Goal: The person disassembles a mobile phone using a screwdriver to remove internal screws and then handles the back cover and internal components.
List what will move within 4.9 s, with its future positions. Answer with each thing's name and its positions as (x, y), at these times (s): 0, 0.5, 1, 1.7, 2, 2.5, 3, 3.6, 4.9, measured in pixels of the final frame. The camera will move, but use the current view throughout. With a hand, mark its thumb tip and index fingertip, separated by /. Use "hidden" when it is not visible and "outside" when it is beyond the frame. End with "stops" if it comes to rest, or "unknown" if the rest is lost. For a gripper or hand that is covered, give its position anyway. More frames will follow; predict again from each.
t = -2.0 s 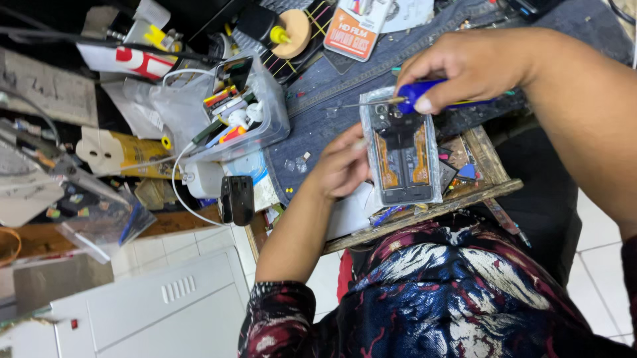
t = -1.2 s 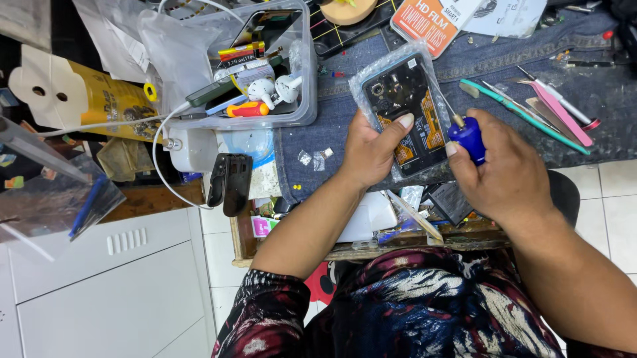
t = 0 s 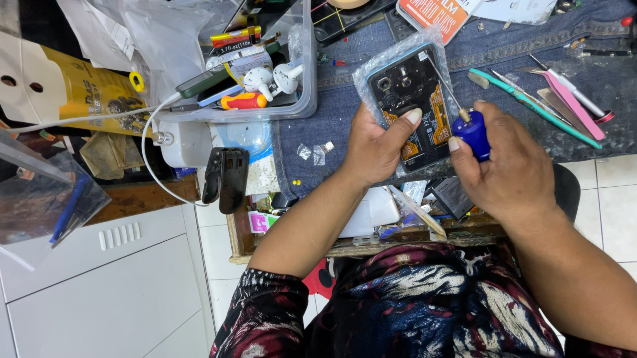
blue-handled screwdriver tool: (471, 133) (469, 134) (468, 137) (470, 136) (468, 137) (467, 137) (467, 139) (462, 140) (487, 124)
right hand: (456, 143)/(483, 106) (454, 143)/(479, 105) (451, 146)/(475, 107) (454, 144)/(481, 109) (451, 147)/(477, 107) (450, 148)/(476, 108) (450, 146)/(476, 108) (447, 151)/(472, 112) (473, 137)/(495, 94)

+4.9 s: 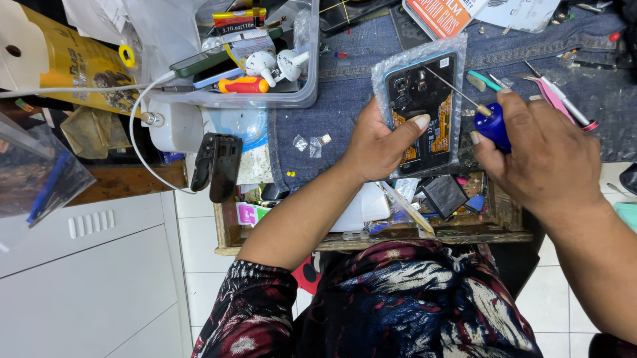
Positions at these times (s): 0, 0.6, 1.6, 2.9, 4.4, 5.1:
opened smartphone on bubble wrap: (420, 112) (428, 120) (434, 132) (438, 136) (432, 125) (427, 125)
blue-handled screwdriver tool: (493, 124) (512, 121) (523, 119) (519, 118) (525, 159) (473, 157)
left hand: (424, 121)/(425, 95) (427, 128)/(432, 99) (430, 139)/(437, 105) (433, 145)/(441, 112) (429, 132)/(432, 98) (428, 132)/(429, 95)
right hand: (477, 137)/(504, 94) (497, 134)/(523, 87) (516, 133)/(538, 87) (516, 128)/(530, 89) (504, 168)/(533, 136) (460, 171)/(477, 130)

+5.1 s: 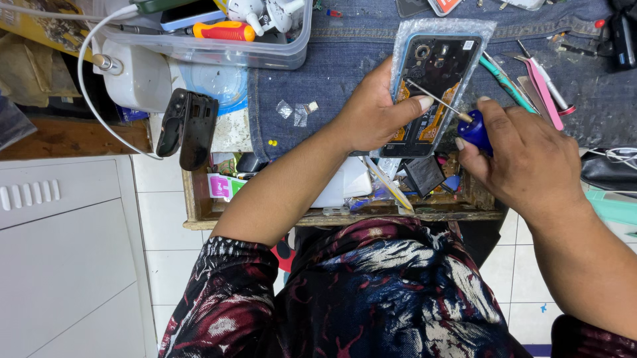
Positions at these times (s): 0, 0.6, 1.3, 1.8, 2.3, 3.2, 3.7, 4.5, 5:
blue-handled screwdriver tool: (475, 129) (474, 131) (465, 160) (461, 161) (458, 163) stops
left hand: (428, 102)/(432, 62) (428, 105)/(431, 66) (420, 93)/(429, 63) (423, 89)/(429, 78) (416, 85)/(431, 83) (423, 84)/(435, 89) stops
right hand: (460, 144)/(483, 100) (462, 145)/(484, 104) (454, 178)/(470, 137) (452, 178)/(466, 138) (449, 181)/(463, 144) (454, 183)/(462, 145) stops

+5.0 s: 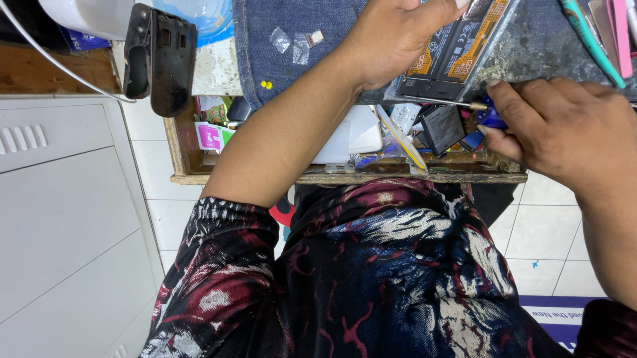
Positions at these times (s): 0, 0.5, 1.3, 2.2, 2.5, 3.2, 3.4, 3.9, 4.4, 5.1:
blue-handled screwdriver tool: (490, 112) (502, 113) (528, 114) (524, 113) (517, 113) (507, 111) (506, 111) (498, 113) (526, 118) (504, 114)
left hand: (457, 7)/(470, 13) (461, 9)/(471, 18) (464, 8)/(462, 14) (460, 4)/(457, 12) (457, 5)/(458, 14) (459, 4)/(462, 18) (460, 4)/(459, 21) (461, 5)/(461, 21) (462, 11)/(456, 18) (458, 13)/(452, 19)
right hand: (484, 133)/(498, 84) (498, 134)/(509, 84) (526, 133)/(534, 88) (520, 131)/(531, 85) (514, 135)/(522, 85) (505, 133)/(515, 82) (503, 131)/(512, 81) (493, 130)/(503, 81) (517, 132)/(533, 91) (499, 135)/(511, 86)

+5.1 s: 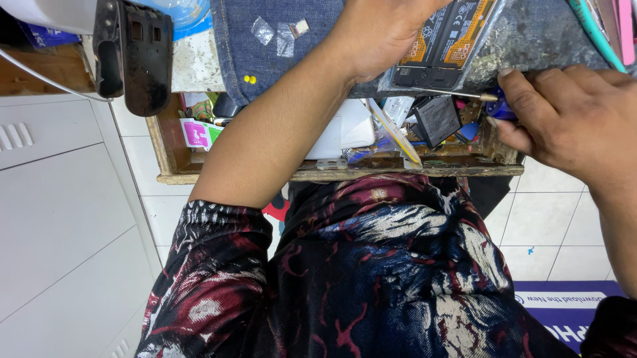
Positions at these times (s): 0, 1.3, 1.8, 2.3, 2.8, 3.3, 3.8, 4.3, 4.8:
opened smartphone on bubble wrap: (446, 30) (408, 2) (443, 30) (457, 31) (451, 27) (456, 27) (462, 25) (455, 27) (449, 27)
blue-handled screwdriver tool: (500, 103) (509, 115) (530, 88) (548, 104) (545, 100) (548, 94) (564, 94) (541, 96) (540, 91)
left hand: outside/(446, 4) (362, 18)/outside (408, 101)/(416, 109) (459, 93)/(506, 43) (466, 86)/(519, 36) (473, 80)/(528, 33) (481, 82)/(533, 29) (472, 85)/(525, 32) (469, 85)/(526, 30)
right hand: (495, 125)/(507, 73) (495, 126)/(509, 91) (519, 97)/(523, 69) (532, 109)/(562, 84) (526, 108)/(559, 79) (529, 102)/(563, 73) (541, 97)/(583, 64) (523, 101)/(556, 72) (523, 97)/(556, 70)

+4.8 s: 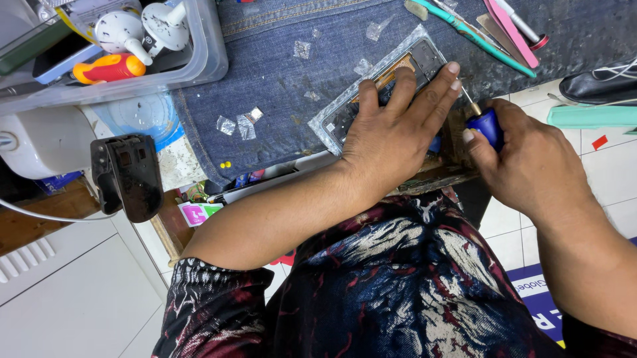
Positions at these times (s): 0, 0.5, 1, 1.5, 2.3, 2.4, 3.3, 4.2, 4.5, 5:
opened smartphone on bubble wrap: (386, 92) (400, 96) (404, 114) (393, 113) (399, 111) (399, 111) (393, 112) stops
blue-handled screwdriver tool: (484, 126) (483, 141) (463, 139) (446, 132) (451, 123) (450, 122) (457, 107) (462, 102) stops
left hand: (420, 134)/(452, 82) (369, 174)/(402, 108) (376, 169)/(405, 130) (377, 163)/(400, 126) (381, 162)/(403, 124) (381, 161)/(403, 124) (372, 161)/(396, 124) stops
right hand: (470, 135)/(492, 104) (469, 149)/(485, 126) (451, 148)/(470, 125) (431, 141)/(455, 119) (436, 136)/(461, 110) (434, 135)/(459, 107) (444, 122)/(461, 90) (448, 120)/(466, 75) (448, 118)/(465, 74) (450, 114)/(469, 71)

